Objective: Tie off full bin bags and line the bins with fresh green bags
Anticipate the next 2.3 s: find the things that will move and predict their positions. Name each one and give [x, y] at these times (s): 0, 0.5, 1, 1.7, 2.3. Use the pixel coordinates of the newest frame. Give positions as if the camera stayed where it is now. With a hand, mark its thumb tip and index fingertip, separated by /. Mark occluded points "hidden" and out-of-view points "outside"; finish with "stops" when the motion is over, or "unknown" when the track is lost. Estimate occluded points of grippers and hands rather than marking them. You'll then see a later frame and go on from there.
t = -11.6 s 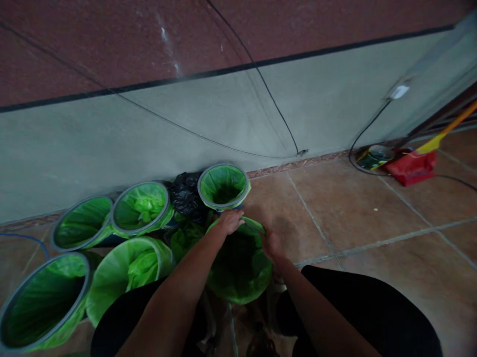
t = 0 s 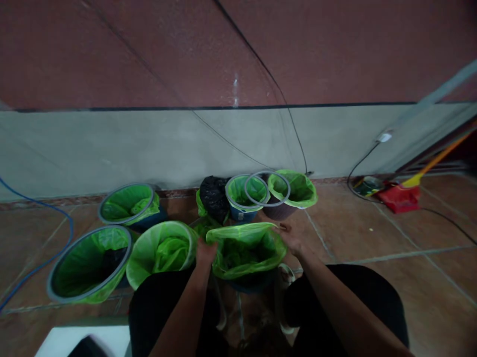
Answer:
green drawstring bin bag: [245, 250] [247, 253] [251, 260] [261, 252] [259, 246]
right hand: [273, 229]/[275, 228] [288, 232]/[292, 231] [286, 227]/[283, 221] [248, 225]/[247, 225] [261, 198]/[259, 205]

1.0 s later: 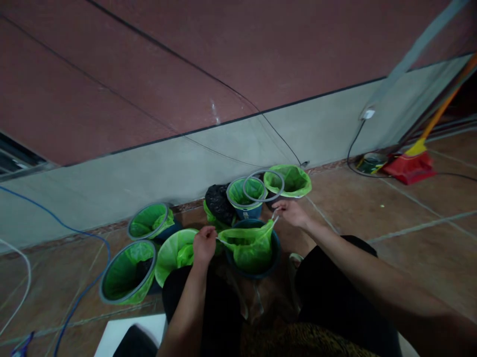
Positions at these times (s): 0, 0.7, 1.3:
green drawstring bin bag: [250, 246] [253, 237] [255, 234]
left hand: [214, 232]/[217, 229] [247, 205]/[249, 199] [251, 219]/[253, 224]
right hand: [276, 214]/[272, 209] [241, 217]/[241, 218] [251, 194]/[250, 200]

